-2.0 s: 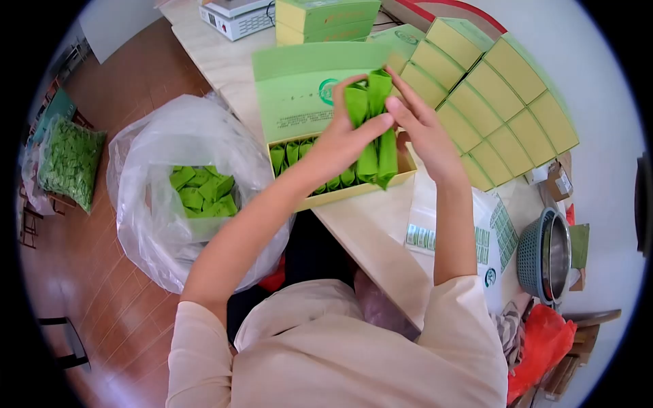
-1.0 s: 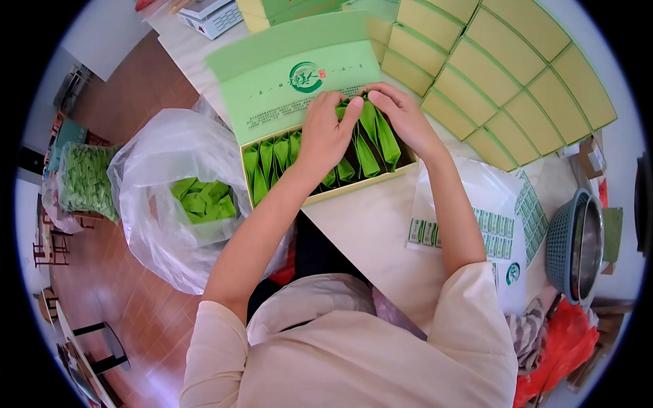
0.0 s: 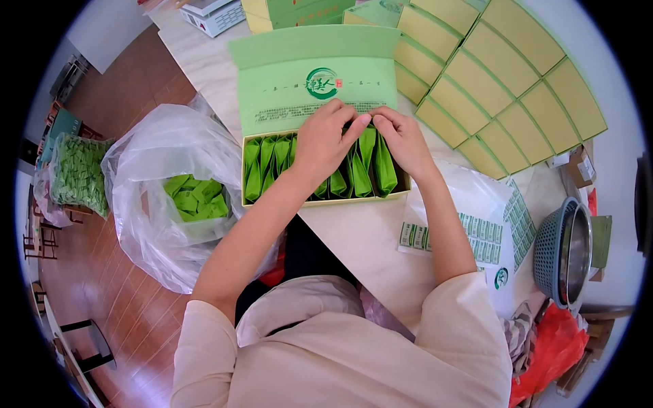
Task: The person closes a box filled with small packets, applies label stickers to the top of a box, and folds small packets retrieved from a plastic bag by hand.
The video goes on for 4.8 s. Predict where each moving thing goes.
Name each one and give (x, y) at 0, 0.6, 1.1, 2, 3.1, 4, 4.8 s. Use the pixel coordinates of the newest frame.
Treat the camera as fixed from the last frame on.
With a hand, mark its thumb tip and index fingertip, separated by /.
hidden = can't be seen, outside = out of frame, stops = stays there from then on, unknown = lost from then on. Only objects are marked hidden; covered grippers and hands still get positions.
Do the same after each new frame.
open green and yellow tea box: (320, 128) (324, 128) (320, 126) (310, 124) (276, 138) stops
bunch of green tea packets: (369, 163) (368, 168) (356, 173) (344, 158) (348, 153) stops
green tea packet: hidden hidden hidden hidden (194, 170) (161, 213) (155, 258)
left hand: (364, 120)/(351, 120) (368, 127)/(358, 123) (362, 133)/(358, 121) (290, 211)/(252, 171) (177, 236)/(174, 222) (158, 231)/(169, 220) (134, 253)/(151, 257)
right hand: (376, 117)/(372, 119) (374, 120)/(373, 127) (365, 141)/(369, 126) (334, 134)/(374, 111) (192, 185)/(190, 171) (173, 227)/(164, 198) (176, 262)/(172, 258)

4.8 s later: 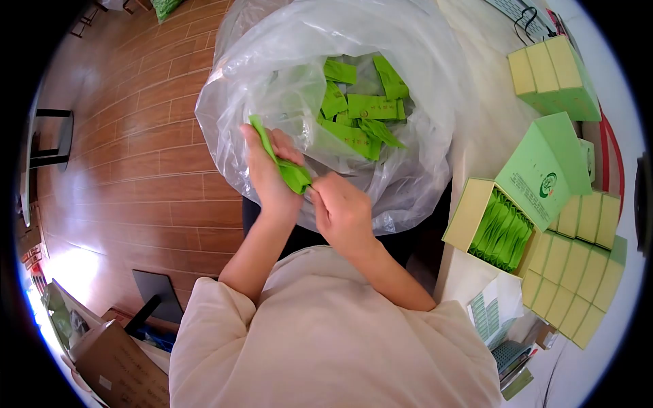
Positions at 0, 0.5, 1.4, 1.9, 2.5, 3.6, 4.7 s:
green tea packet: (281, 161) (276, 160) (354, 158) (288, 147) (280, 165) (280, 160) (268, 166)
left hand: (243, 126)/(271, 153) (236, 133)/(269, 155) (338, 163)/(329, 159) (266, 109)/(280, 136) (233, 145)/(271, 158) (250, 122)/(267, 152) (251, 132)/(258, 156)
right hand: (312, 192)/(316, 187) (304, 181)/(312, 174) (371, 144)/(353, 143) (321, 188)/(333, 178) (315, 186)/(316, 186) (309, 186)/(320, 187) (304, 191)/(310, 186)

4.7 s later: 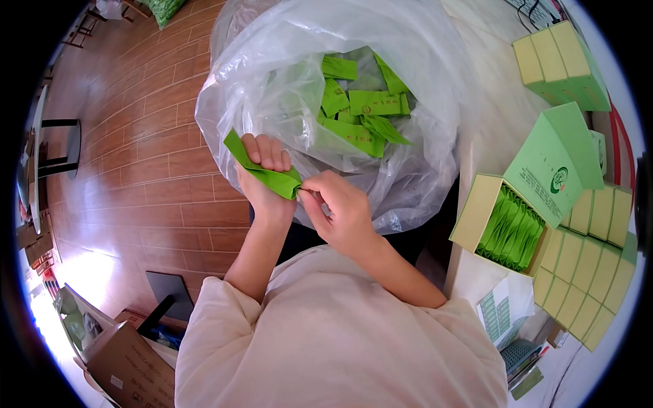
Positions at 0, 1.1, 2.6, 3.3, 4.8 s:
green tea packet: (264, 170) (357, 153) (377, 195) (377, 209) (372, 212)
green tea packet: hidden hidden (355, 122) (355, 169) (345, 162)
left hand: (246, 137)/(254, 160) (332, 185)/(310, 157) (346, 132)/(345, 125) (332, 160)/(341, 150) (302, 149)/(309, 141)
right hand: (302, 194)/(307, 189) (381, 148)/(373, 142) (383, 166)/(386, 156) (385, 178)/(385, 172) (371, 184)/(371, 177)

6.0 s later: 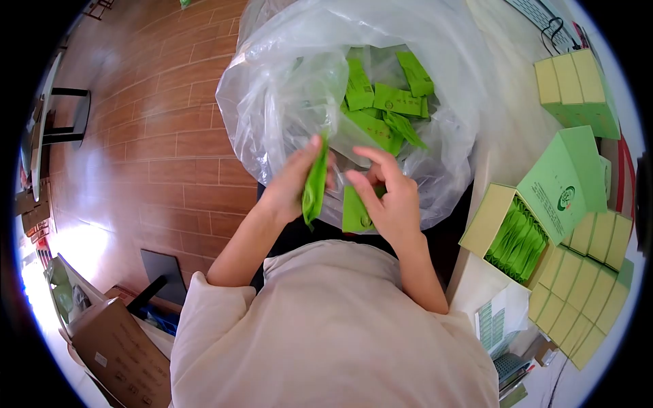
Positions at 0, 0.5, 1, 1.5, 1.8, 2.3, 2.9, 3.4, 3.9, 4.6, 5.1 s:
green tea packet: (358, 209) (326, 226) (330, 225) (339, 224) (350, 220) (354, 209) (339, 219) (346, 222) (365, 224) (374, 224) (348, 229)
green tea packet: (315, 182) (292, 158) (286, 158) (307, 168) (290, 161) (319, 156) (308, 162) (316, 164) (318, 156) (339, 145) (331, 152)
left hand: (329, 148)/(342, 159) (262, 120)/(280, 131) (252, 124)/(273, 136) (302, 131)/(307, 131) (285, 125)/(293, 125) (256, 135)/(308, 122) (267, 124)/(295, 150) (278, 122)/(296, 157) (294, 117)/(316, 130) (338, 140)/(349, 141) (312, 133)/(330, 154)
right hand: (349, 177)/(360, 155) (322, 198)/(328, 194) (318, 199)/(323, 181) (307, 219)/(316, 206) (347, 170)/(349, 177) (363, 164)/(368, 168) (334, 192)/(341, 190) (333, 181)/(341, 188) (346, 185)/(348, 182) (374, 169)/(368, 163) (328, 201)/(343, 190)

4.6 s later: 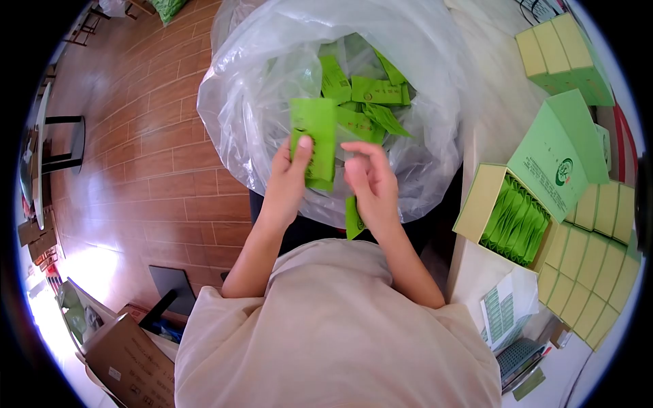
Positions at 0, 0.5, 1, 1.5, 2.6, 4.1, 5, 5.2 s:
green tea packet: (355, 217) (328, 226) (367, 205) (375, 194) (316, 244) (343, 204) (365, 177) (366, 169)
green tea packet: (313, 143) (306, 151) (304, 151) (354, 140) (366, 245) (336, 198) (362, 170) (363, 164)
left hand: (310, 138)/(324, 138) (286, 134)/(306, 152) (295, 131)/(309, 140) (326, 187)/(297, 108) (324, 266)/(319, 214) (350, 211)/(347, 174) (325, 156)/(336, 143) (318, 132)/(324, 119)
right hand: (348, 162)/(343, 157) (306, 199)/(320, 187) (368, 149)/(356, 152) (376, 141)/(376, 158) (377, 243)/(369, 227) (359, 189)/(360, 182) (364, 182)/(375, 163) (365, 178)/(374, 159)

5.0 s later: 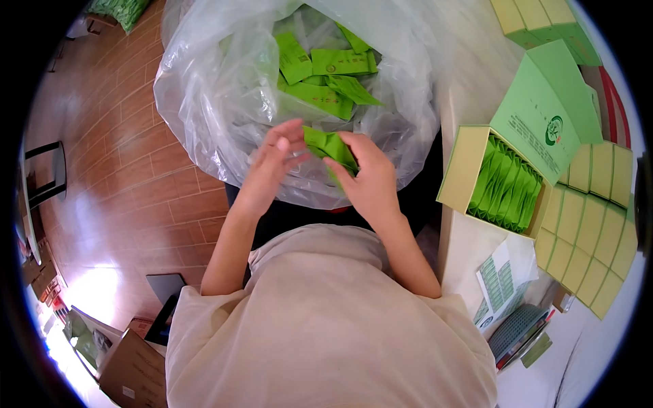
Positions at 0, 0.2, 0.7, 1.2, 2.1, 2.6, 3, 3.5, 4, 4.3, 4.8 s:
green tea packet: (333, 153) (334, 145) (347, 145) (447, 226) (484, 277) stops
green tea packet: (330, 146) (331, 139) (345, 142) (467, 213) (483, 278) stops
green tea packet: (354, 90) (354, 90) (354, 90) (298, 122) (322, 210) (302, 233) (321, 230) (309, 219) (306, 235) (299, 238) (333, 210)
left hand: (283, 137)/(298, 121) (275, 113)/(282, 98) (341, 90)/(353, 68) (281, 117)/(290, 111) (283, 164)/(303, 186) (252, 179)/(289, 203) (290, 175)/(306, 205) (256, 160)/(288, 182) (255, 187)/(282, 201) (242, 219)/(283, 215) (272, 175)/(319, 163)
right hand: (331, 159)/(341, 137) (333, 154)/(340, 132) (351, 145)/(359, 127) (465, 232)/(500, 197) (345, 237)/(359, 239) (321, 255)/(336, 262) (325, 240)/(345, 243) (335, 248)/(349, 245) (332, 248)/(346, 255) (324, 246)/(343, 248) (349, 217)/(347, 196)

